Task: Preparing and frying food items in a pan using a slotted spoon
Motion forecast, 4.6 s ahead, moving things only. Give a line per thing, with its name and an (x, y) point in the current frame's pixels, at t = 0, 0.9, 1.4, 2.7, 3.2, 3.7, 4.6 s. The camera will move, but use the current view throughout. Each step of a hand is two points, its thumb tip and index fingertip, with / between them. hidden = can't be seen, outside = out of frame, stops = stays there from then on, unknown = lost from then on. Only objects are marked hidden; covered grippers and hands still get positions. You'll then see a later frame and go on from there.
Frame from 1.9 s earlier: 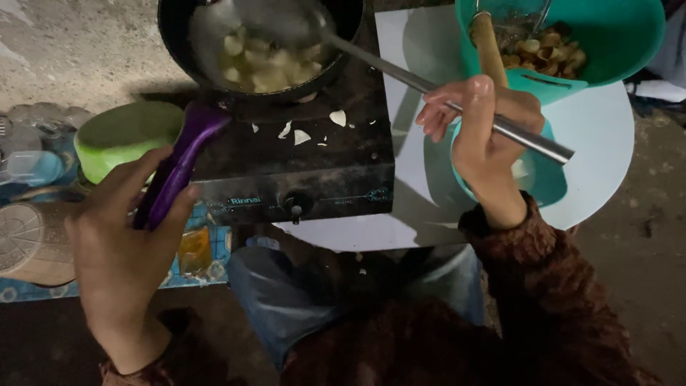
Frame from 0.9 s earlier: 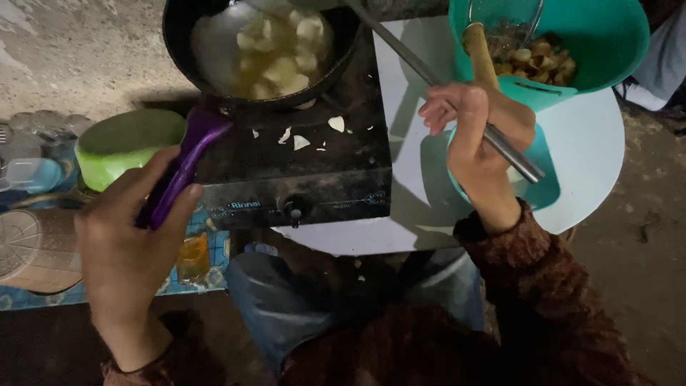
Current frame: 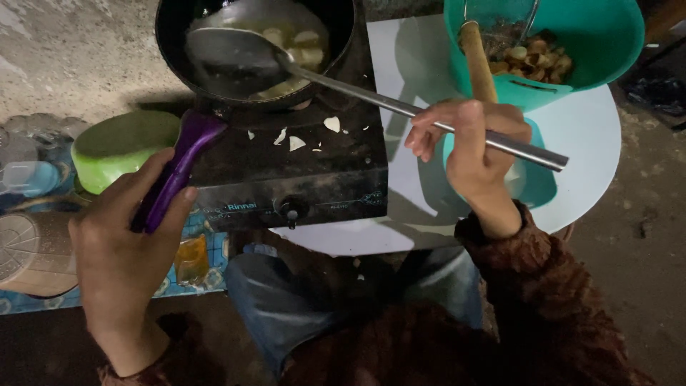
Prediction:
long metal slotted spoon: (375, 99) (381, 75) (379, 101) (411, 59) (381, 85) (374, 101) (393, 73)
batch of pale food slices: (294, 54) (268, 68) (295, 60) (272, 61) (265, 74) (295, 65) (271, 66)
right hand: (465, 111)/(417, 122) (445, 107)/(413, 112) (488, 112)/(432, 124) (457, 110)/(444, 122) (448, 109)/(414, 118) (480, 108)/(427, 128) (443, 118)/(419, 116)

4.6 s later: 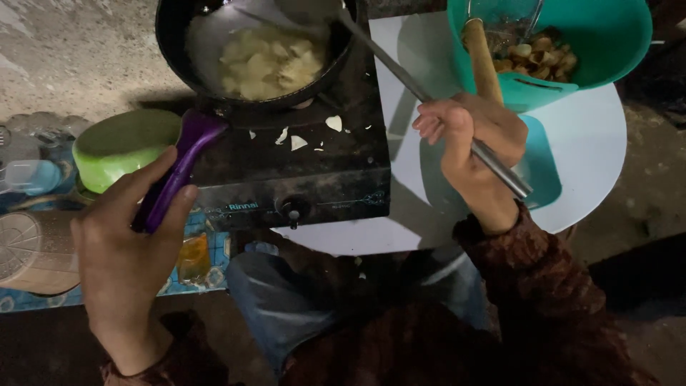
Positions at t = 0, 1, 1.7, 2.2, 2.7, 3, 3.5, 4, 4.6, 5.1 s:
long metal slotted spoon: (394, 69) (367, 101) (385, 75) (370, 95) (399, 62) (384, 71) (377, 94) (374, 90) (389, 75) (380, 92)
batch of pale food slices: (270, 62) (291, 45) (274, 64) (294, 45) (278, 52) (270, 58) (299, 53) (275, 59) (275, 61) (292, 68)
right hand: (446, 115)/(421, 112) (462, 122)/(413, 135) (450, 108)/(417, 117) (441, 128)/(411, 128) (446, 107)/(419, 111) (441, 106)/(414, 119) (483, 108)/(435, 124) (436, 127)/(408, 132) (445, 109)/(415, 115) (486, 119)/(426, 122)

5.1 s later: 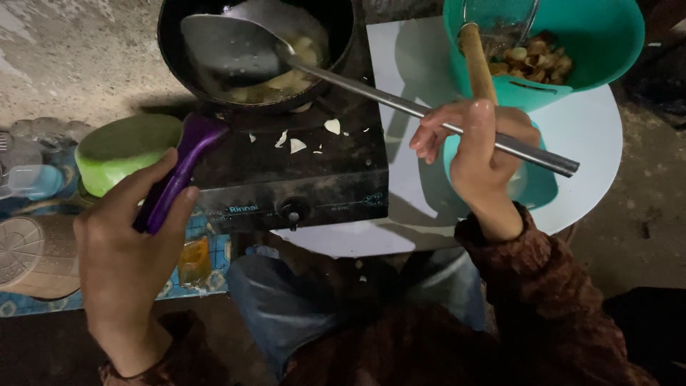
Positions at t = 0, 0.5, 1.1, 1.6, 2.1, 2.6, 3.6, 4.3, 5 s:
long metal slotted spoon: (377, 95) (375, 95) (402, 67) (398, 62) (383, 92) (379, 99) (381, 81) (378, 105) (404, 73)
batch of pale food slices: (292, 73) (278, 75) (274, 61) (273, 60) (268, 87) (283, 81) (271, 72) (291, 52) (285, 59)
right hand: (481, 121)/(423, 125) (430, 133)/(422, 115) (448, 113)/(422, 105) (445, 109)/(421, 110) (474, 111)/(428, 113) (459, 112)/(419, 129) (439, 110)/(412, 121) (465, 121)/(419, 129) (453, 109)/(425, 115)

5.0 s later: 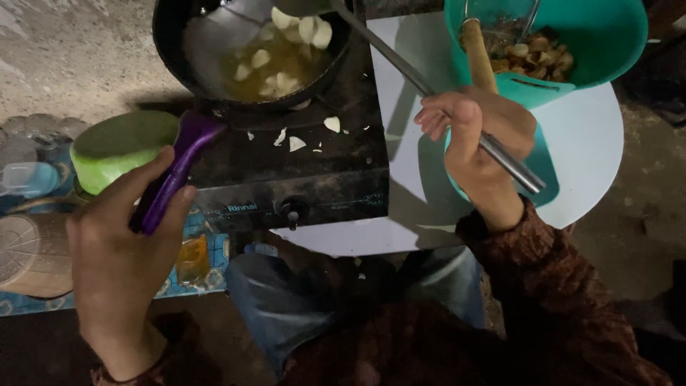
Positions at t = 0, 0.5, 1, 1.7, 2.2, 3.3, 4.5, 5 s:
long metal slotted spoon: (405, 69) (391, 74) (384, 96) (402, 61) (388, 76) (395, 76) stops
batch of pale food slices: (283, 54) (270, 58) (280, 77) (273, 50) (271, 62) (269, 56) stops
right hand: (456, 106)/(426, 111) (439, 108)/(418, 113) (485, 123)/(430, 129) (458, 106)/(450, 109) (450, 105)/(420, 115) (452, 99)/(446, 96) (454, 111)/(445, 102) (461, 102)/(425, 114)

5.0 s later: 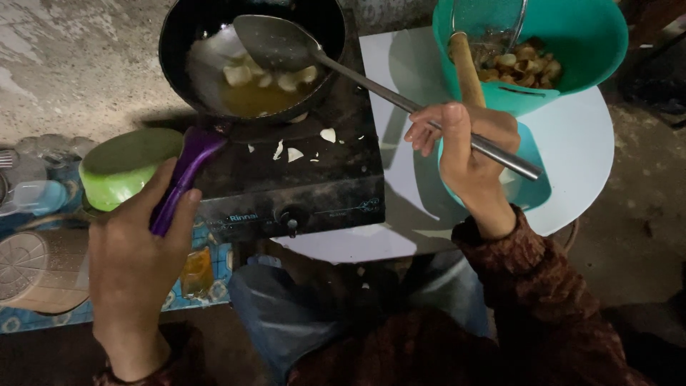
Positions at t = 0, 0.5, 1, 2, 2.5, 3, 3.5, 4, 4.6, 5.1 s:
long metal slotted spoon: (386, 94) (385, 95) (386, 94) (387, 92) (385, 91) (386, 93) (386, 93) (394, 86) (394, 77) (385, 83)
left hand: (193, 195)/(175, 159) (184, 185)/(177, 177) (192, 195)/(182, 152) (191, 196)/(179, 153) (198, 198)/(186, 156) (191, 192)/(181, 150) (186, 174)/(180, 212) (193, 179)/(167, 215) (193, 176)/(168, 207) (191, 202)/(178, 156)
right hand: (445, 112)/(414, 125) (437, 121)/(419, 109) (440, 118)/(435, 112) (442, 112)/(417, 120) (445, 111)/(415, 127) (447, 113)/(417, 126) (448, 115)/(417, 125) (456, 114)/(422, 119) (441, 107)/(417, 122) (435, 113)/(410, 119)

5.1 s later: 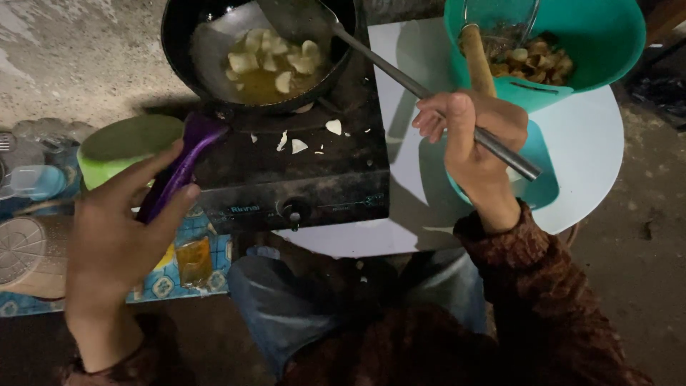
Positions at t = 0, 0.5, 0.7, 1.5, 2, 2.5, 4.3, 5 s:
long metal slotted spoon: (397, 74) (379, 83) (379, 85) (388, 87) (386, 74) (375, 99) (380, 73) (363, 77)
batch of pale food slices: (272, 60) (269, 69) (270, 68) (268, 72) (269, 69) (295, 68) (275, 70) (272, 74)
right hand: (448, 107)/(420, 112) (438, 119)/(442, 108) (437, 120)/(413, 122) (448, 113)/(419, 125) (445, 103)/(416, 116) (462, 119)/(425, 132) (438, 100)/(416, 96) (444, 109)/(405, 112)

